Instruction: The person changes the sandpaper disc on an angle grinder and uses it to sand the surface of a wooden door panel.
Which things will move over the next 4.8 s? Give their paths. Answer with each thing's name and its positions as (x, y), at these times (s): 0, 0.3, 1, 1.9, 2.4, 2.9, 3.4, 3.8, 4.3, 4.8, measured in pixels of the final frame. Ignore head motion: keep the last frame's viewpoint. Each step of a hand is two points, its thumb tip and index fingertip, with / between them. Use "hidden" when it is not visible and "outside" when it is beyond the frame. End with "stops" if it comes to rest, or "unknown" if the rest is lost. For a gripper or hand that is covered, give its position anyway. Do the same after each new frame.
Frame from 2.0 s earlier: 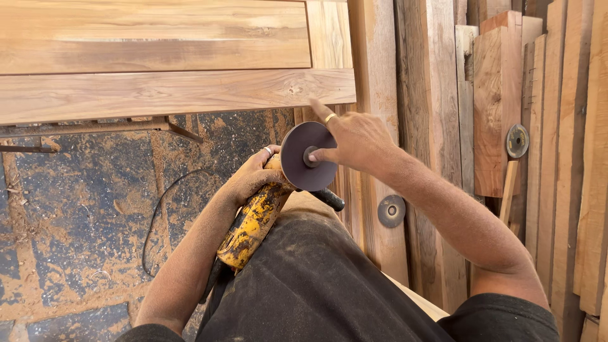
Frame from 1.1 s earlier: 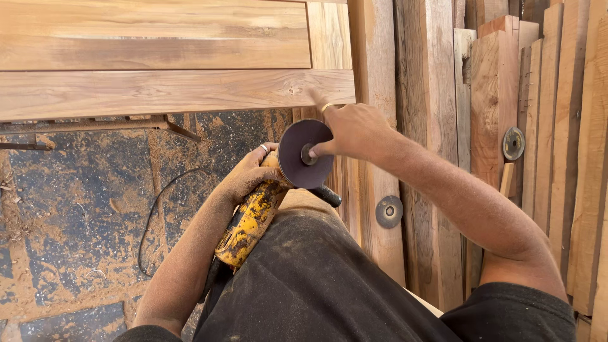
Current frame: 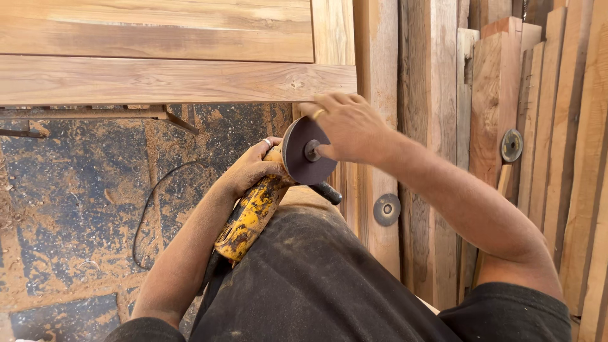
yellow angle grinder: (258, 206) (256, 206) (260, 205) (264, 208) (273, 202) (274, 203) (275, 210) (275, 208) (281, 212) (279, 206)
dark purple sandpaper disc: (311, 151) (311, 152) (311, 154) (321, 169) (333, 170) (333, 171) (336, 180) (331, 167) stops
left hand: (287, 171)/(288, 145) (284, 175)/(287, 147) (287, 172)/(290, 149) (295, 180)/(300, 158) (303, 180)/(308, 160) (308, 183)/(310, 163) (309, 185)/(312, 164) (308, 181)/(310, 164) (311, 184)/(316, 165) (311, 181)/(315, 162)
right hand: (306, 155)/(305, 112) (322, 128)/(326, 135) (335, 151)/(328, 157) (332, 136)/(318, 139) (329, 131)/(320, 141) (326, 138)/(320, 146) (332, 155)/(327, 155) (350, 144)/(335, 147) (358, 139)/(343, 149) (355, 137)/(340, 145)

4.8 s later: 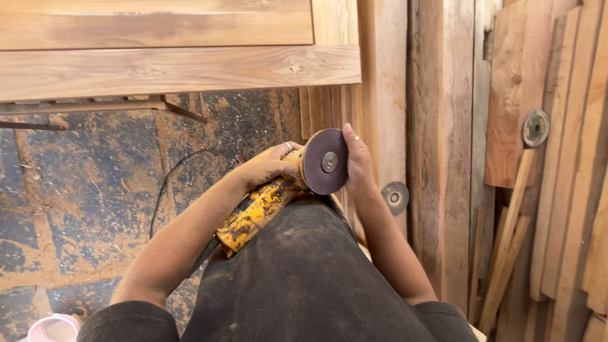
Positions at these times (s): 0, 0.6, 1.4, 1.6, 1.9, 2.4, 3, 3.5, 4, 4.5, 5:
yellow angle grinder: (267, 200) (267, 204) (267, 209) (265, 210) (269, 202) (309, 77) (321, 118) (269, 103) (272, 110) (312, 115) (229, 87)
dark purple sandpaper disc: (327, 161) (324, 164) (330, 174) (327, 171) (331, 165) hidden hidden hidden hidden hidden hidden
left hand: (298, 174)/(306, 154) (298, 176)/(303, 156) (300, 183)/(304, 161) (298, 184)/(302, 161) (297, 188)/(301, 155) (326, 82)/(267, 26) (257, 125)/(251, 116) (216, 137)/(205, 125) (211, 122)/(207, 115) (283, 101)/(283, 94) (202, 84)/(201, 78)
right hand: (347, 127)/(332, 136) (338, 125)/(325, 136) (307, 150)/(313, 153) (317, 132)/(317, 143) (343, 125)/(334, 132) (290, 137)/(322, 88) (347, 137)/(324, 133) (319, 140)/(311, 117) (291, 124)/(291, 111) (312, 107)/(321, 95) (221, 83)/(237, 70)

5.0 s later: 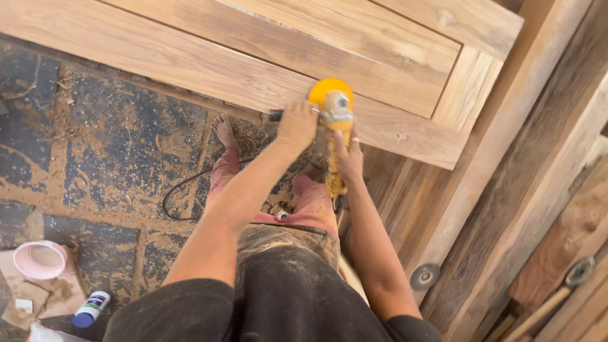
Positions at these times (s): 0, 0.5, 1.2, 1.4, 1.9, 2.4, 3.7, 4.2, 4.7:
yellow angle grinder: (338, 135) (172, 85) (362, 161) (341, 133) outside (357, 60) outside (460, 27) (516, 54)
left hand: (311, 118)/(310, 108) (136, 88)/(129, 74) (350, 136)/(353, 125) (324, 111)/(327, 101) (99, 1)/outside (341, 36)/(341, 29) outside outside (495, 23)/(496, 14)
right hand: (337, 134)/(353, 120) (162, 85)/(181, 57) (367, 157)/(374, 147) (343, 130)/(352, 121) outside (360, 51)/(366, 47) outside (478, 6)/(485, 5) (541, 37)/(542, 42)

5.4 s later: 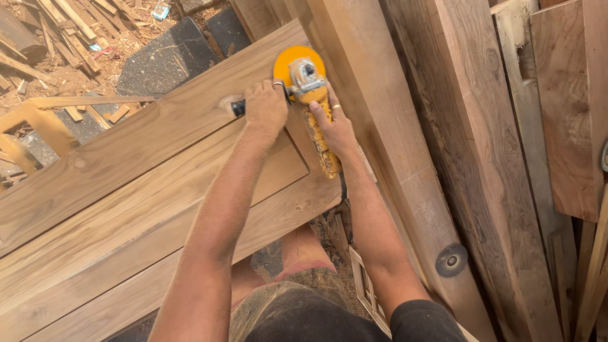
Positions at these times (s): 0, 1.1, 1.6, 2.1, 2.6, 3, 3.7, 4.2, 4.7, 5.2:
yellow angle grinder: (315, 110) (324, 161) (283, 126) (362, 200) (292, 261) (187, 311) (257, 259) (360, 225) (179, 309) outside
left hand: (279, 96)/(275, 86) (295, 144)/(293, 137) (246, 116)/(240, 103) (334, 182)/(331, 170) (264, 246)/(261, 237) (161, 316)/(153, 305) (229, 263)/(221, 253) (329, 210)/(327, 196) (153, 305)/(147, 296) outside
right hand: (312, 105)/(327, 84) (323, 160)/(338, 140) (276, 124)/(291, 99) (362, 196)/(375, 179) (287, 269)/(301, 242) (172, 333)/(178, 296) (249, 274)/(254, 240) (358, 225)/(356, 211) (159, 326)/(161, 294) outside

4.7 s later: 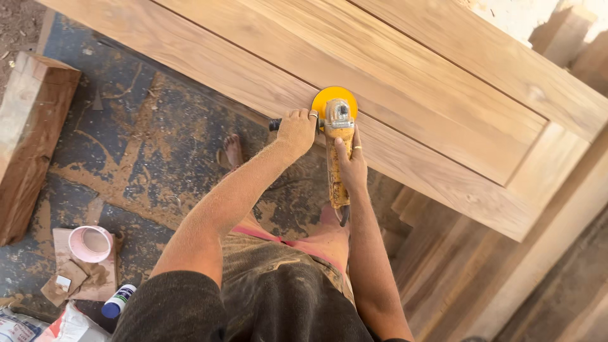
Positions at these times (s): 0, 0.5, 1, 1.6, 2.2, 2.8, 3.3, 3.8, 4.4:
yellow angle grinder: (339, 150) (184, 70) (256, 126) (257, 111) outside outside outside (76, 28) (183, 93)
left hand: (312, 126)/(311, 115) (151, 60)/(150, 46) (232, 112)/(232, 102) (243, 96)/(242, 78) outside outside outside (56, 15)/(57, 3) (177, 63)/(189, 49)
right hand: (341, 142)/(359, 126) (165, 57)/(196, 41) (248, 122)/(269, 109) (256, 104)/(269, 97) outside outside outside (62, 19)/(96, 11) (184, 85)/(209, 88)

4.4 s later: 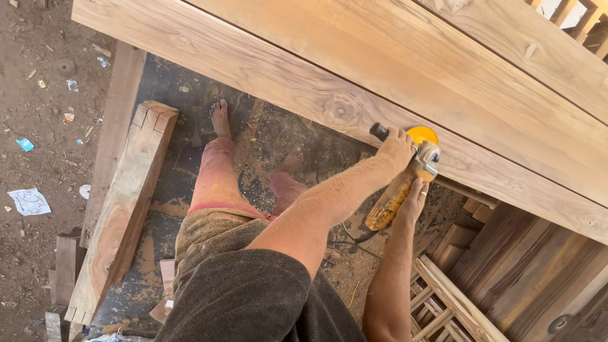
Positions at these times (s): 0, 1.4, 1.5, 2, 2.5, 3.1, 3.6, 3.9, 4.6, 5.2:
yellow angle grinder: (407, 182) outside outside outside outside outside outside outside (130, 33) (298, 127)
left hand: (399, 156)/(407, 142) outside outside outside outside outside outside outside (85, 47)/(81, 22) (256, 120)/(267, 103)
right hand: (418, 180)/(421, 172) outside outside outside outside outside outside outside (117, 26)/outside (301, 126)/(318, 109)

